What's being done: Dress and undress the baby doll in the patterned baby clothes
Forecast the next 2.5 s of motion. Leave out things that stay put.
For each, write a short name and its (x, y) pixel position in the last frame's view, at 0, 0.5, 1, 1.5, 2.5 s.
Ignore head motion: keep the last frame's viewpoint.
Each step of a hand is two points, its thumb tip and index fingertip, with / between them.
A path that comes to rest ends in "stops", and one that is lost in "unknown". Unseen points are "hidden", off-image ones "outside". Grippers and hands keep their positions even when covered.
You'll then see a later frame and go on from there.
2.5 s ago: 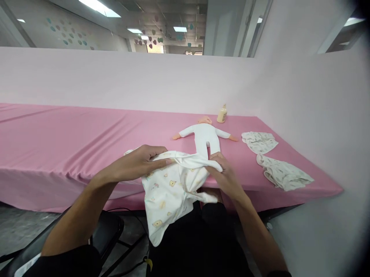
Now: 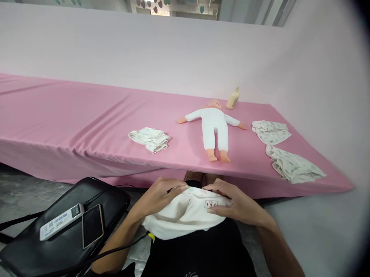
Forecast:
white patterned baby shirt: (186, 213) (189, 213) (212, 219) (199, 218) (182, 132)
left hand: (186, 187)/(188, 192) (193, 188)/(191, 188) (216, 209)/(224, 201) (203, 199)/(195, 202) (154, 103)/(148, 105)
right hand: (211, 211)/(203, 191) (218, 193)/(212, 174) (228, 197)/(216, 185) (230, 190)/(220, 178) (206, 107)/(210, 110)

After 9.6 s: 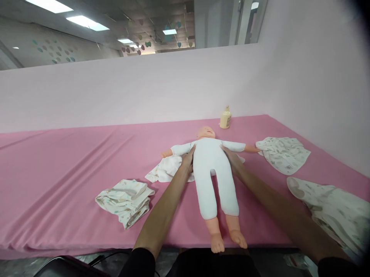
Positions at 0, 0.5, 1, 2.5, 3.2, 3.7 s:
white patterned baby shirt: (171, 170) (171, 170) (179, 170) (181, 164) (182, 165) (191, 162)
right hand: (221, 145)/(216, 151) (220, 153)/(226, 157) (181, 157)/(176, 149) (181, 154)/(181, 150) (232, 145)/(234, 144) (240, 149)/(242, 152)

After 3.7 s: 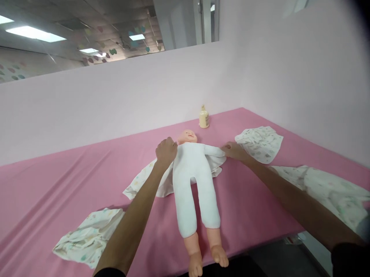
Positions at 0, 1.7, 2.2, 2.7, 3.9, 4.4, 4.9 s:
white patterned baby shirt: (166, 177) (209, 157) hidden hidden (209, 156) (206, 160) (205, 161)
baby doll with white body: (193, 172) (185, 176) stops
left hand: (179, 147)/(176, 146) (202, 150)/(201, 145) (210, 148)/(204, 142) (210, 145)/(206, 140) (210, 146)/(206, 140) (208, 145)/(206, 138) (220, 142)/(216, 137)
right hand: (220, 148)/(223, 150) (227, 133)/(229, 136) unknown

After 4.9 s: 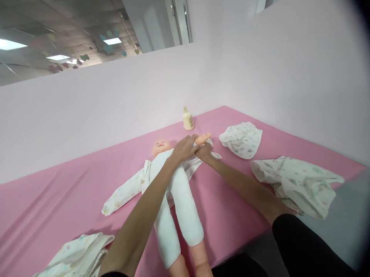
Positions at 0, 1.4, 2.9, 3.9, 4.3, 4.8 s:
white patterned baby shirt: (191, 165) (192, 163) (186, 164) (178, 175) (183, 174) (178, 172)
left hand: (202, 144)/(199, 140) (190, 158)/(189, 149) (151, 196)/(146, 199) (149, 168)/(149, 163) (139, 173)/(145, 161) (153, 155)/(155, 155)
right hand: (194, 146)/(194, 146) (198, 141)/(199, 142) (203, 173)/(208, 175) (172, 155)/(173, 156) (171, 154)/(169, 154) (163, 153)/(161, 149)

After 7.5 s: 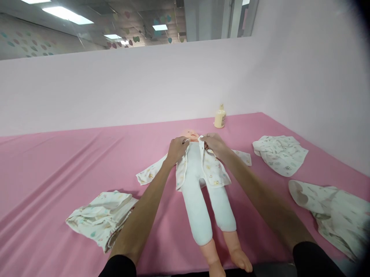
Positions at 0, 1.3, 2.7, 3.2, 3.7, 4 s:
right hand: (200, 140)/(204, 143) (196, 141)/(196, 146) (194, 141)/(195, 143) (193, 144)/(193, 142) (193, 145)/(194, 144) (193, 144)/(194, 148)

